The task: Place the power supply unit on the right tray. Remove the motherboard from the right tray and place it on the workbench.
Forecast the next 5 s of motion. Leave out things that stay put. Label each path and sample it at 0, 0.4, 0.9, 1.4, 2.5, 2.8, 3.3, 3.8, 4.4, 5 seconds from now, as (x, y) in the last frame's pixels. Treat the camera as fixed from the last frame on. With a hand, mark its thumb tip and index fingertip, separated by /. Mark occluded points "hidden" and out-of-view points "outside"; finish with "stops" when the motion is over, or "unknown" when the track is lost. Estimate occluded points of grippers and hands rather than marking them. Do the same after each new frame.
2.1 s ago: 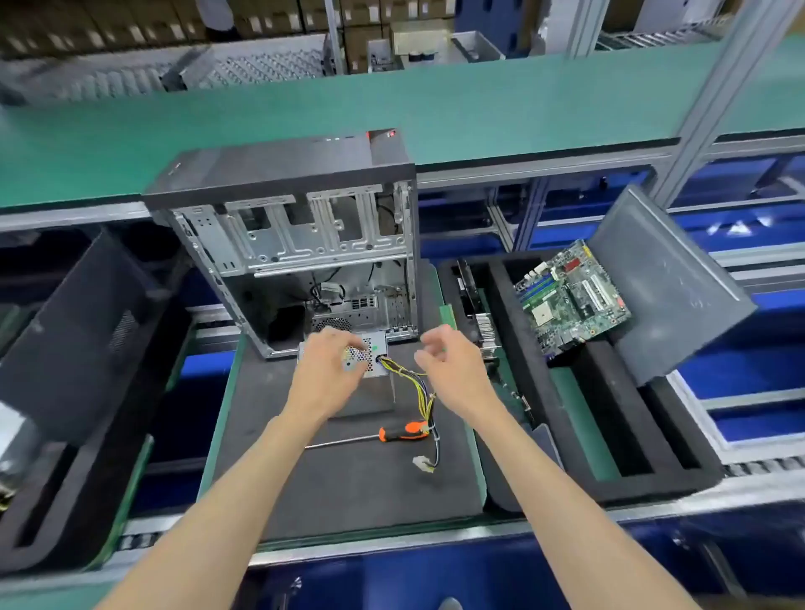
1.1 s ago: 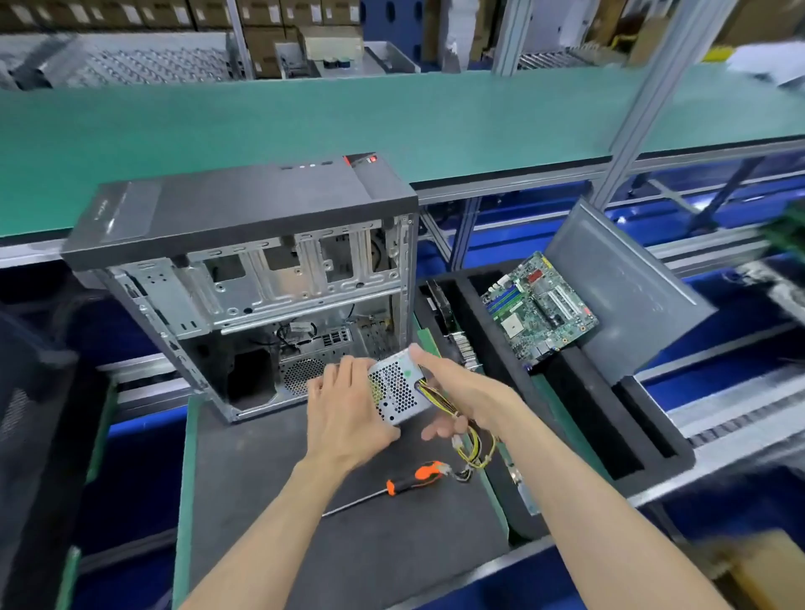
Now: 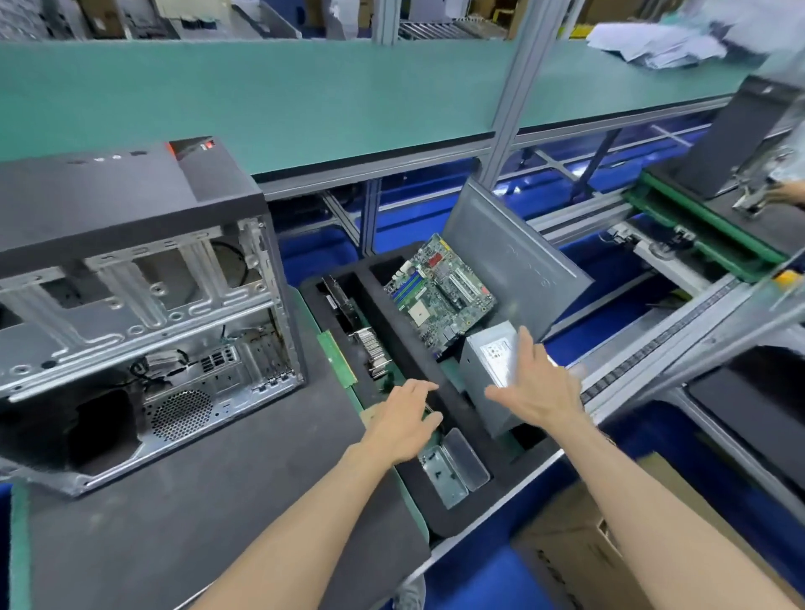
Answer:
green motherboard: (438, 294) (438, 294) (438, 294) (438, 294) (438, 290) (434, 288) (447, 263) (475, 288) (388, 421) (357, 507)
left hand: (436, 408)/(435, 382) (438, 397)/(438, 376) (433, 397)/(432, 378) (431, 390)/(430, 371) (433, 336)/(421, 322) (418, 344)/(410, 332) (405, 347)/(398, 337) (401, 363)/(397, 351) (312, 441)/(316, 449) (265, 454)/(250, 478)
right hand: (484, 386)/(524, 324) (493, 388)/(520, 336) (477, 399)/(501, 347) (474, 398)/(503, 352) (457, 290)/(474, 284) (441, 294)/(460, 277) (460, 268)/(477, 254) (494, 283)/(516, 264) (412, 432)/(424, 413) (459, 429)/(439, 437)

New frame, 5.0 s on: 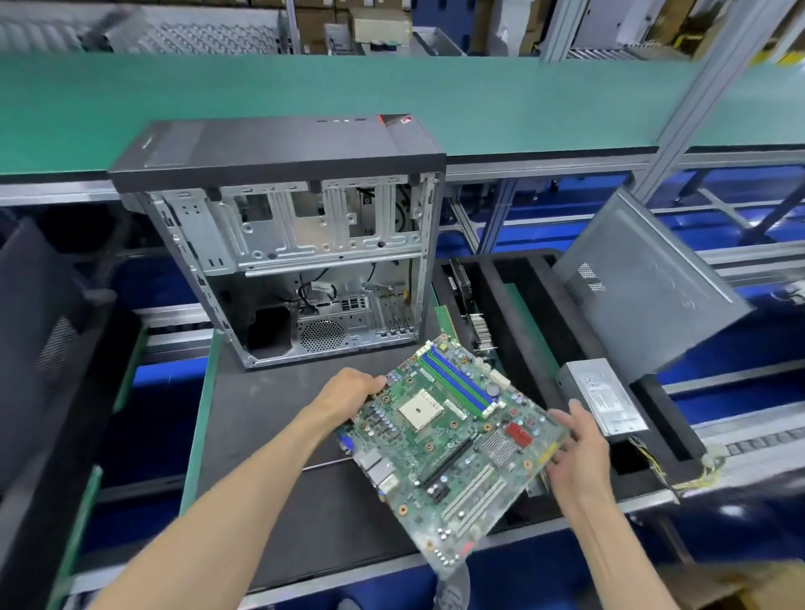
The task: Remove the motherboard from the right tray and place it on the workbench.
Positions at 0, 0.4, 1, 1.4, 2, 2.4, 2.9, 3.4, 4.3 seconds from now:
green motherboard: (449, 447) (431, 459) (377, 415) (344, 423) (339, 425) (339, 438) (349, 452) stops
orange-handled screwdriver: (330, 463) (330, 463) (389, 447) (434, 435) (417, 399) (404, 352) (370, 350) (366, 344) (366, 344)
left hand: (385, 376)/(370, 389) (379, 368)/(380, 378) (315, 374)/(326, 381) (302, 407)/(285, 403) (292, 408)/(275, 403) (290, 421)/(272, 410) (308, 438)/(283, 417) (299, 431)/(274, 423) (350, 430)/(349, 394)
right hand: (565, 403)/(541, 408) (474, 411)/(463, 401) (421, 403)/(423, 387) (417, 392)/(407, 390) (415, 409)/(410, 407) (410, 362)/(395, 357) (415, 349)/(411, 357) (397, 377)/(400, 364) (403, 392)/(415, 394)

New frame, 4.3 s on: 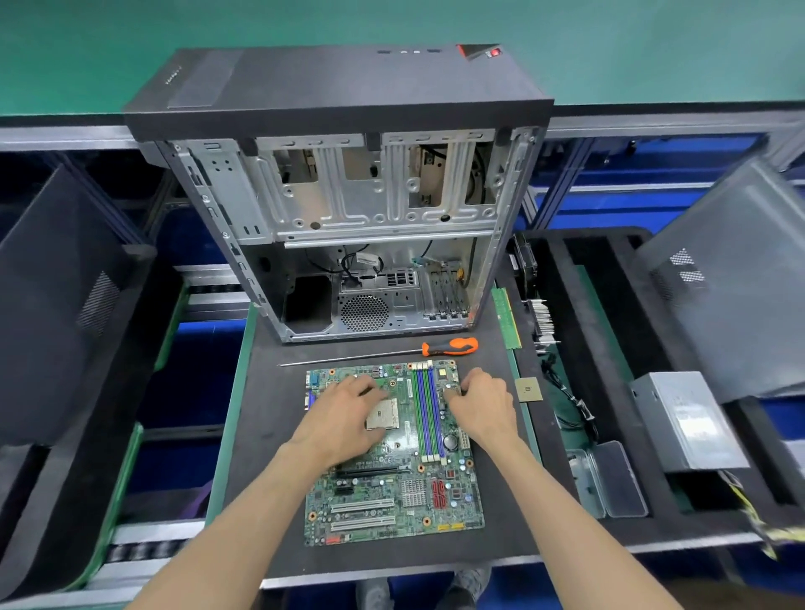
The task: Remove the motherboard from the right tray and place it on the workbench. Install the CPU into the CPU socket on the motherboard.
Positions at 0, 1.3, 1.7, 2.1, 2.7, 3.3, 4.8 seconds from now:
square CPU chip: (528, 389) (528, 389) (528, 389) (528, 389) (528, 389) (527, 388) (387, 383)
left hand: (391, 426)/(390, 384) (378, 433)/(339, 409) (381, 473)/(383, 428) (384, 469)/(378, 431) (387, 420)/(380, 420) (454, 380)/(455, 369) (385, 411)/(384, 360)
right hand: (451, 388)/(465, 391) (433, 373)/(445, 347) (427, 398)/(437, 356) (427, 398)/(437, 356) (426, 395)/(439, 354) (538, 409)/(525, 365) (392, 379)/(370, 369)

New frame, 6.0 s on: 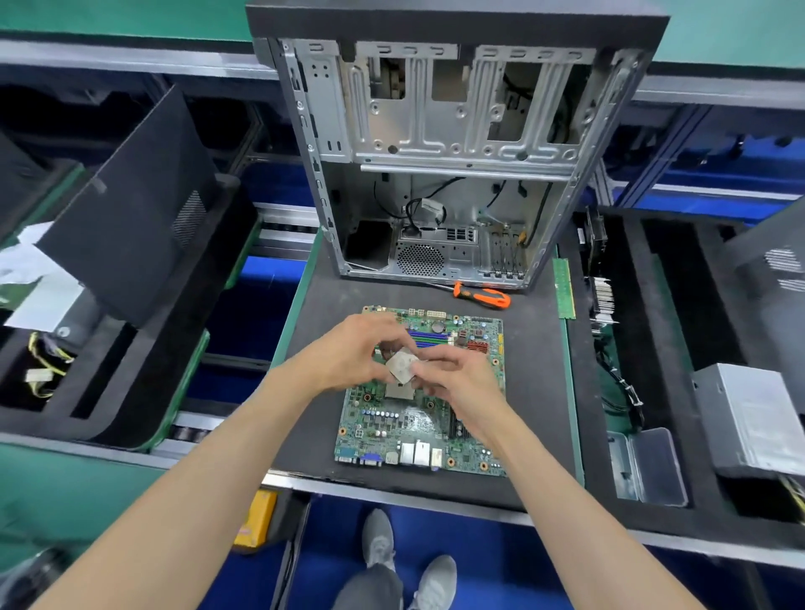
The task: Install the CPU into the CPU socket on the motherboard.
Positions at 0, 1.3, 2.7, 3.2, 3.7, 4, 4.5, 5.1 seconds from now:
square CPU chip: (402, 366) (395, 379) (401, 383) stops
left hand: (398, 380)/(415, 351) (399, 396)/(404, 366) (407, 399)/(407, 368) (406, 400)/(406, 366) (406, 378)/(406, 369) (404, 381)/(403, 358) stops
right hand: (410, 366)/(411, 356) (436, 387)/(414, 370) (448, 388)/(417, 368) (446, 390)/(415, 368) (447, 393)/(422, 372) (443, 394)/(416, 357) (430, 394)/(410, 395) (430, 396)/(413, 399)

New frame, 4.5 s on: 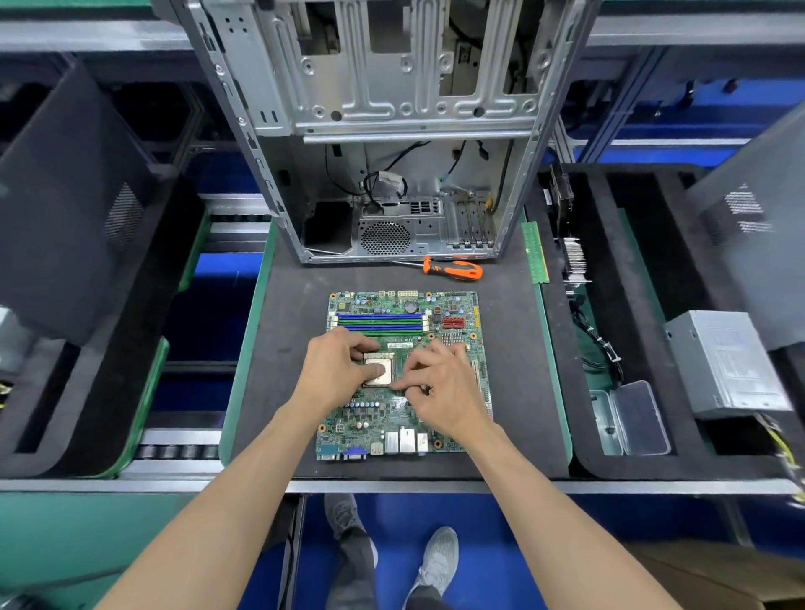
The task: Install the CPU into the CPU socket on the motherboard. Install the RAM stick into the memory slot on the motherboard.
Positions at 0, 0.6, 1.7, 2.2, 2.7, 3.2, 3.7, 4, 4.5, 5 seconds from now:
green RAM stick: (535, 252) (535, 252) (538, 245) (535, 237) (498, 278) (423, 294) (390, 280) (384, 291) (371, 304) (369, 302)
left hand: (381, 368)/(378, 345) (382, 367)/(380, 345) (472, 310)/(476, 285) (477, 314)/(476, 286) (442, 262)/(455, 263) (379, 283)/(390, 275) (305, 292)/(318, 285) (329, 305)/(336, 309) (323, 310)/(334, 317) (330, 297)/(345, 297)
right hand: (410, 378)/(389, 382) (410, 380)/(392, 385) (542, 274)/(554, 266) (546, 279)/(539, 275) (523, 318)/(522, 314) (468, 313)/(464, 299) (434, 286)/(426, 278) (428, 291)/(417, 286) (414, 297)/(404, 296) (415, 298)/(405, 297)

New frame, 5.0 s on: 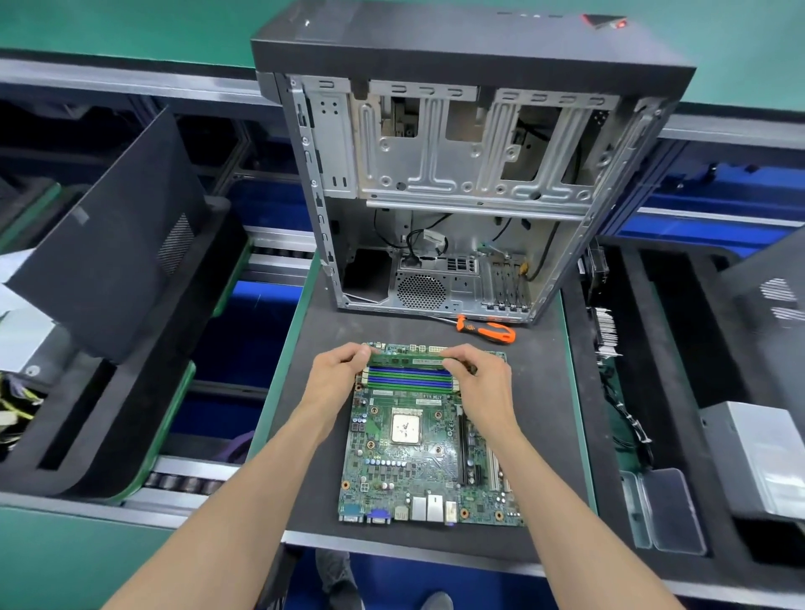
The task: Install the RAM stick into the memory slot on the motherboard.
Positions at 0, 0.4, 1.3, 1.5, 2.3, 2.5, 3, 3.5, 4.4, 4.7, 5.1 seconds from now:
left hand: (366, 347)/(381, 350) (369, 350)/(379, 350) (374, 356)/(378, 357) (383, 352)/(371, 356) (386, 356)/(370, 360) (386, 356)/(368, 360) (388, 357)/(365, 360) (381, 350)/(357, 361) (371, 351)/(370, 372) (375, 349)/(370, 369) (375, 347)/(368, 363)
right hand: (451, 359)/(440, 356) (461, 357)/(449, 354) (454, 362)/(448, 365) (448, 361)/(446, 365) (442, 364)/(446, 366) (443, 365)/(447, 364) (446, 363)/(453, 362) (448, 362)/(450, 360) (467, 375)/(470, 398) (452, 359)/(478, 383) (485, 368)/(480, 368)

